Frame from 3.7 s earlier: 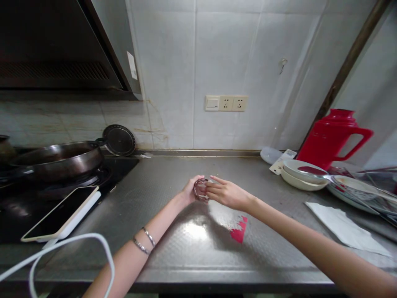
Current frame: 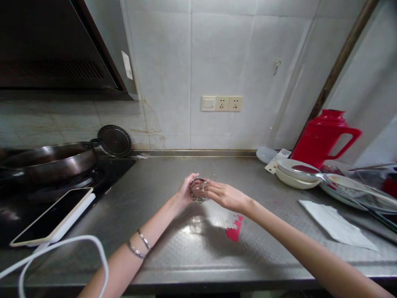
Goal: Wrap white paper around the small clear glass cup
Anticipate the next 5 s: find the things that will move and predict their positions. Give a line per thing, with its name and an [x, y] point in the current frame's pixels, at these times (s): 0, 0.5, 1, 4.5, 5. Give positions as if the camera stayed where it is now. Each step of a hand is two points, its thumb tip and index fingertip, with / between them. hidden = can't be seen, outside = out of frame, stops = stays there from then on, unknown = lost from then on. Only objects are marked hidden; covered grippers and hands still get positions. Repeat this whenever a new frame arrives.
small clear glass cup: hidden [192, 187] [193, 190] [199, 195] [196, 190]
right hand: [208, 198]/[199, 196] [209, 198]/[196, 186] [200, 191]/[191, 180] [216, 195]/[201, 191] [209, 209]/[195, 194]

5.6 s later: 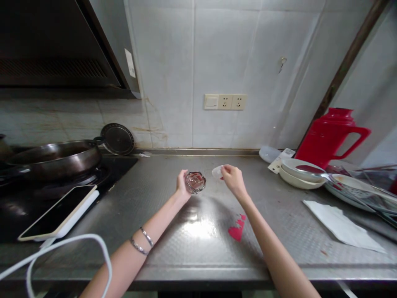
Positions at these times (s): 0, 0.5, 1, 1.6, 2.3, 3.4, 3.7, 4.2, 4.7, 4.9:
small clear glass cup: [195, 182] [195, 183] [203, 180] [202, 180] [199, 183] [202, 188] stops
small piece of white paper: [217, 172] [208, 179] [209, 176] [211, 173] [209, 172] [200, 174] [198, 180] [204, 175] [201, 177] [201, 178]
left hand: [189, 171]/[196, 172] [187, 170]/[195, 172] [203, 177]/[198, 166] [211, 190]/[199, 172] [205, 197]/[200, 172] [205, 202]/[204, 175] [205, 201]/[203, 178] [206, 203]/[204, 176] [211, 203]/[203, 177] [211, 203]/[203, 178]
right hand: [220, 170]/[218, 175] [203, 178]/[202, 180] unknown

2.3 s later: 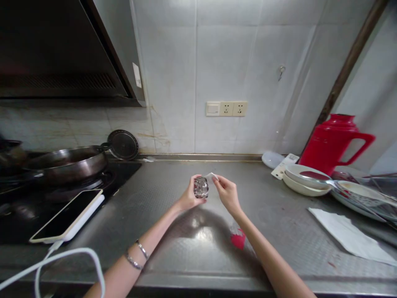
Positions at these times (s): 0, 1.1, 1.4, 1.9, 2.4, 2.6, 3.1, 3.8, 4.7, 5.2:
small piece of white paper: [211, 177] [202, 180] [200, 185] [206, 181] [203, 182] [203, 183] [207, 180] [210, 178] [208, 177] [207, 180]
left hand: [207, 202]/[202, 177] [208, 207]/[206, 181] [207, 207]/[205, 183] [208, 208]/[206, 181] [213, 209]/[205, 183] [213, 208]/[205, 184] [211, 209]/[206, 182] [213, 207]/[206, 184] [215, 201]/[209, 185] [207, 189]/[202, 182]
right hand: [214, 178]/[209, 177] [209, 187]/[201, 181] [209, 190]/[200, 188] [210, 184]/[203, 181] [211, 188]/[202, 185] [212, 187]/[205, 189] [212, 182]/[205, 183] [215, 179]/[209, 179] [214, 178]/[207, 179] [213, 180]/[206, 183]

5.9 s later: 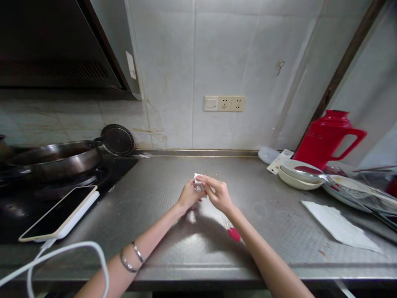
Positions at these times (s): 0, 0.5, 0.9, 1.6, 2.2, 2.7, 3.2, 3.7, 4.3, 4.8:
small piece of white paper: [198, 178] [207, 172] [201, 176] [206, 171] [209, 172] [208, 174] [203, 175] stops
left hand: [209, 191]/[206, 182] [213, 193]/[207, 184] [209, 185]/[206, 179] [211, 191]/[203, 176] [210, 204]/[199, 167] [212, 201]/[203, 175] [210, 193]/[199, 174] [210, 200]/[204, 178] [207, 194]/[198, 174] [214, 197]/[207, 181]
right hand: [204, 185]/[195, 180] [213, 173]/[206, 172] [208, 179]/[200, 179] [205, 180]/[202, 170] [204, 177]/[203, 176] [211, 172]/[209, 181] [208, 179]/[201, 177] [208, 178]/[202, 177] [212, 176]/[206, 185] [207, 179]/[200, 177]

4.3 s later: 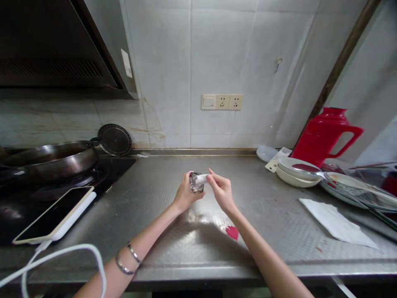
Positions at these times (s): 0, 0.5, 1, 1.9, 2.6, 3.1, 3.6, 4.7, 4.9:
small piece of white paper: [201, 179] [200, 177] [210, 172] [199, 184] [196, 179] [207, 171] [199, 177] [203, 170] [204, 172]
left hand: [205, 193]/[196, 173] [211, 197]/[204, 180] [209, 193]/[200, 179] [206, 187]/[199, 179] [205, 190]/[199, 182] [209, 189]/[200, 181] [207, 185]/[201, 179] [208, 201]/[198, 168] [206, 204]/[196, 164]
right hand: [209, 176]/[203, 184] [204, 178]/[197, 177] [215, 171]/[208, 177] [204, 184]/[195, 185] [199, 188]/[192, 189] [212, 174]/[206, 179] [205, 181]/[199, 184] [202, 181]/[200, 172] [204, 176]/[200, 176]

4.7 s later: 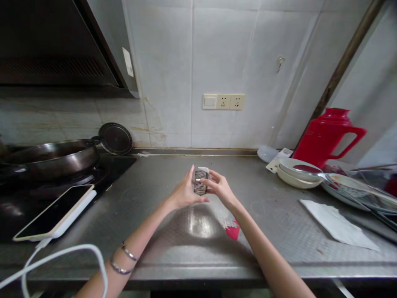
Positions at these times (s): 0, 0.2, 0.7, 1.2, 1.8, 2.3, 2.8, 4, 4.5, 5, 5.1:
small piece of white paper: [203, 170] [205, 171] [208, 174] [202, 173] [200, 174] [204, 172] [199, 177] [208, 167] [200, 173] stops
left hand: [208, 200]/[198, 167] [206, 204]/[196, 164] [209, 203]/[203, 172] [208, 202]/[203, 175] [207, 195]/[198, 172] [205, 199]/[201, 173] [205, 191]/[195, 170] [210, 196]/[200, 173] [207, 186]/[199, 173] [209, 192]/[204, 178] [207, 188]/[202, 178]
right hand: [202, 180]/[200, 172] [204, 176]/[200, 176] [207, 173]/[203, 177] [207, 175]/[200, 176] [206, 181]/[198, 180] [207, 174]/[201, 174] [206, 182]/[197, 179] [213, 172]/[207, 170] [206, 180]/[199, 177] [202, 183]/[195, 180] [201, 185]/[193, 182]

